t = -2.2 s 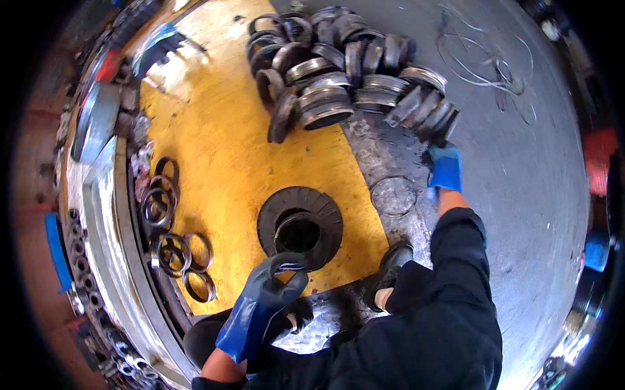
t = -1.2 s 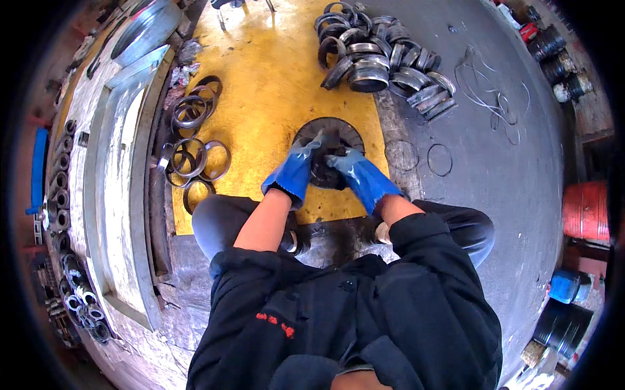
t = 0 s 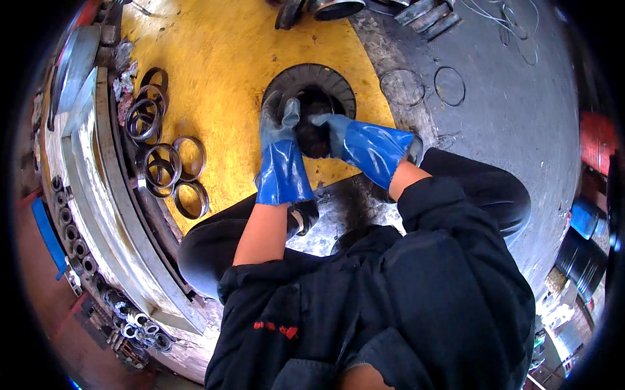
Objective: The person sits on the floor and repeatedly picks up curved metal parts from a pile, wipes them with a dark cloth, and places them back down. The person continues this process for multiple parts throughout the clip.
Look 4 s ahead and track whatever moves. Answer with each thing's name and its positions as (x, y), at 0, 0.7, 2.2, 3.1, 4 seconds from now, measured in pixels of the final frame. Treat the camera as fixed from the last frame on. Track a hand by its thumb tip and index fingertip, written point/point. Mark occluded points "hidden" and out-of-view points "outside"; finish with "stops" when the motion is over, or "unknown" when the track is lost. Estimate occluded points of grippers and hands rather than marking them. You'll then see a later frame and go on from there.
dark cloth: (312, 135) (295, 142) (299, 117) (304, 126) (306, 99)
left hand: (296, 112)/(281, 103) (274, 103)/(288, 100) (287, 109)/(286, 102) (276, 103)/(283, 96) (278, 100)/(285, 93)
right hand: (306, 116)/(300, 124) (295, 152)/(296, 130) (298, 116)/(294, 110) (301, 128)/(301, 131) (323, 115)/(323, 111)

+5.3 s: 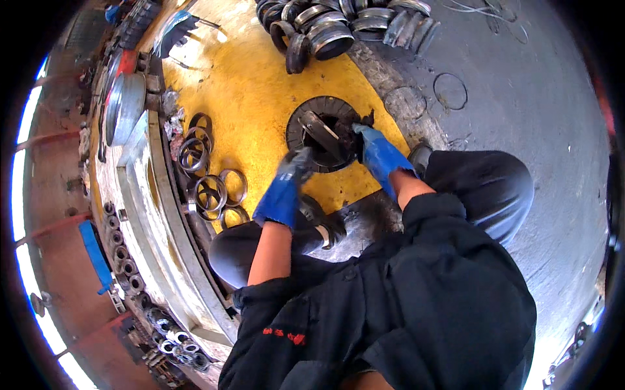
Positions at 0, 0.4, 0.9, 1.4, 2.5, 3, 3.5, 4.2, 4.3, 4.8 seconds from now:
dark cloth: (355, 135) (360, 93) (313, 116) (303, 130) (305, 152) (309, 97) (304, 143) (311, 123) (306, 149) (323, 95)
grooved metal ring: (323, 136) (316, 127) (331, 132) (324, 135) (336, 124) (336, 131) (332, 130) (332, 132) (333, 125) (336, 131)
left hand: (304, 149)/(302, 149) (334, 133)/(330, 123) (332, 128)/(341, 119) (326, 123)/(338, 113) (342, 141)/(349, 134) (360, 157)/(356, 151) (337, 148)/(343, 140) (329, 141)/(338, 139) (329, 140)/(337, 135) (355, 155)/(352, 151)
right hand: (352, 124)/(347, 125) (353, 105)/(354, 89) (309, 124)/(310, 107) (306, 136)/(307, 114) (312, 161)/(305, 137) (307, 104)/(319, 103) (310, 152)/(307, 124) (312, 131)/(314, 114) (312, 150)/(311, 126) (318, 103)/(323, 101)

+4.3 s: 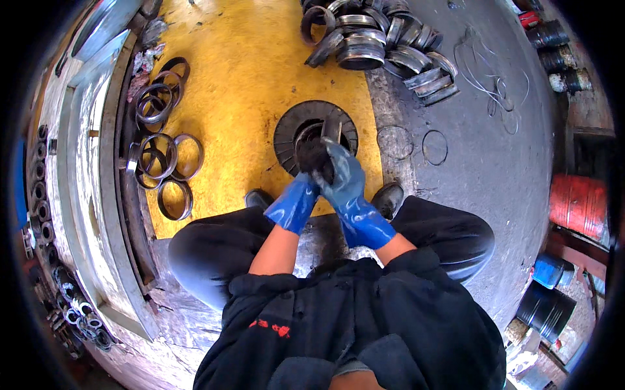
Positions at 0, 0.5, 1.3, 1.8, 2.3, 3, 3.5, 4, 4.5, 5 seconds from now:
dark cloth: (313, 158) (335, 104) (336, 104) (314, 154) (338, 103) (329, 104) (392, 139) (380, 139) (345, 134) (314, 140)
grooved metal ring: (331, 138) (331, 147) (331, 145) (327, 138) (326, 147) (315, 153) (333, 129) (149, 131) (137, 155) (137, 155)
left hand: (321, 151)/(330, 149) (342, 177)/(339, 171) (342, 179)/(339, 173) (323, 164)/(328, 159) (337, 179)/(336, 169) (329, 177)/(326, 169) (333, 159)/(326, 147) (115, 150)/(123, 141) (278, 108)/(288, 101) (311, 130)/(331, 123)
right hand: (319, 162)/(330, 138) (328, 111)/(330, 110) (337, 117)/(332, 118) (316, 162)/(327, 138) (334, 115)/(331, 113) (329, 113)/(325, 116) (388, 135)/(387, 130) (379, 139)/(378, 128) (339, 150)/(342, 126) (316, 145)/(339, 117)

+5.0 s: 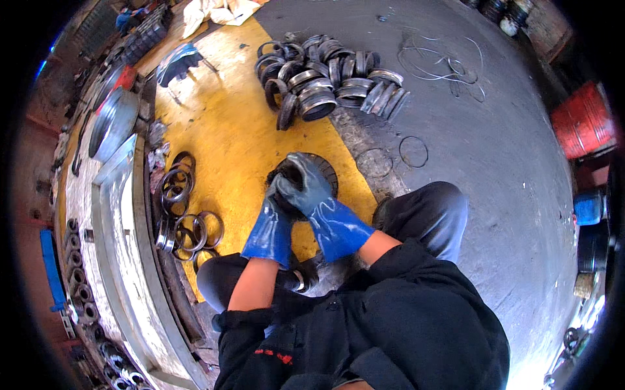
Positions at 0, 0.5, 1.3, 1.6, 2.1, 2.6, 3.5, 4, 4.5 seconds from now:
dark cloth: (286, 179) (308, 143) (382, 126) (343, 164) (299, 214) (335, 190) (312, 212) (297, 182) (302, 183)
grooved metal ring: (397, 105) (397, 105) (392, 107) (338, 146) (298, 186) (307, 190) (304, 181) (302, 193) (302, 189)
left hand: (284, 175)/(299, 164) (301, 156)/(304, 151) (293, 175)/(288, 176) (286, 176)/(283, 174) (288, 176)/(286, 175) (297, 178)/(287, 173) (284, 177)/(285, 173) stops
right hand: (283, 181)/(294, 156) (310, 140)/(313, 141) (383, 112)/(377, 114) (334, 171)/(337, 172) (294, 197)/(298, 197) (331, 192)/(339, 181) (300, 198)/(298, 202) (294, 179)/(291, 178) (306, 191)/(305, 188)

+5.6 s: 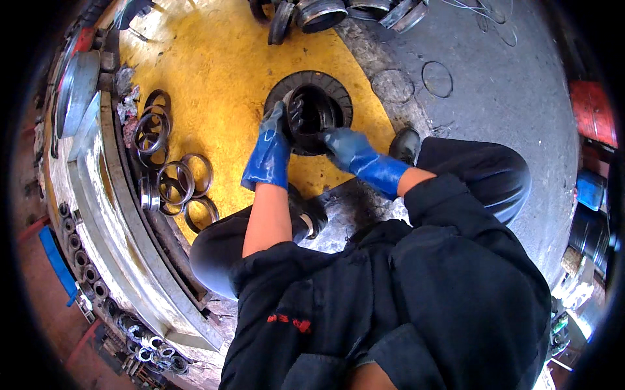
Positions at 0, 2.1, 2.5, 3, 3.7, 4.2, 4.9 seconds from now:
dark cloth: (320, 139) (316, 97) (287, 121) (353, 100) (318, 109) (347, 69) (309, 74)
grooved metal ring: (311, 118) (310, 120) (306, 120) (317, 117) (298, 123) (308, 106) (328, 101)
left hand: (275, 102)/(287, 102) (272, 110)/(286, 106) (269, 113)/(281, 107) (287, 111)/(290, 109) (265, 112)/(275, 116) (327, 111)/(322, 106) (348, 110)/(344, 100)
right hand: (325, 149)/(320, 131) (314, 93)/(318, 89) (292, 127)/(289, 105) (346, 103)/(348, 92) (327, 98)/(322, 97) (358, 71)/(356, 52) (303, 83)/(301, 81)

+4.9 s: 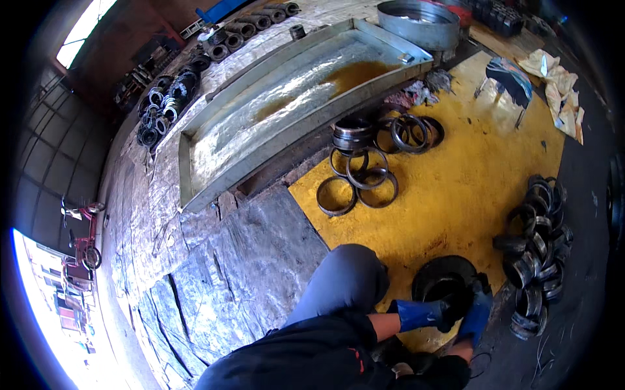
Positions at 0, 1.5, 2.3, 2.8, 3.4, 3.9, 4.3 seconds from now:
dark cloth: (479, 286) (472, 298) (454, 302) (481, 281) (479, 285) (480, 284) (468, 285)
grooved metal ring: (459, 302) (454, 307) (447, 302) (455, 305) (456, 305) (449, 301) (442, 303)
left hand: (456, 320)/(460, 313) (456, 314)/(459, 314) (441, 315)/(442, 320) (436, 330)/(440, 325) (441, 332)/(446, 326) (444, 304)/(449, 304) (431, 324)/(436, 323)
right hand: (474, 284)/(472, 279) (463, 295)/(474, 289) (445, 305)/(468, 303) (475, 276)/(472, 273) (475, 284)/(481, 281) (470, 284)/(479, 278) (462, 288)/(477, 284)

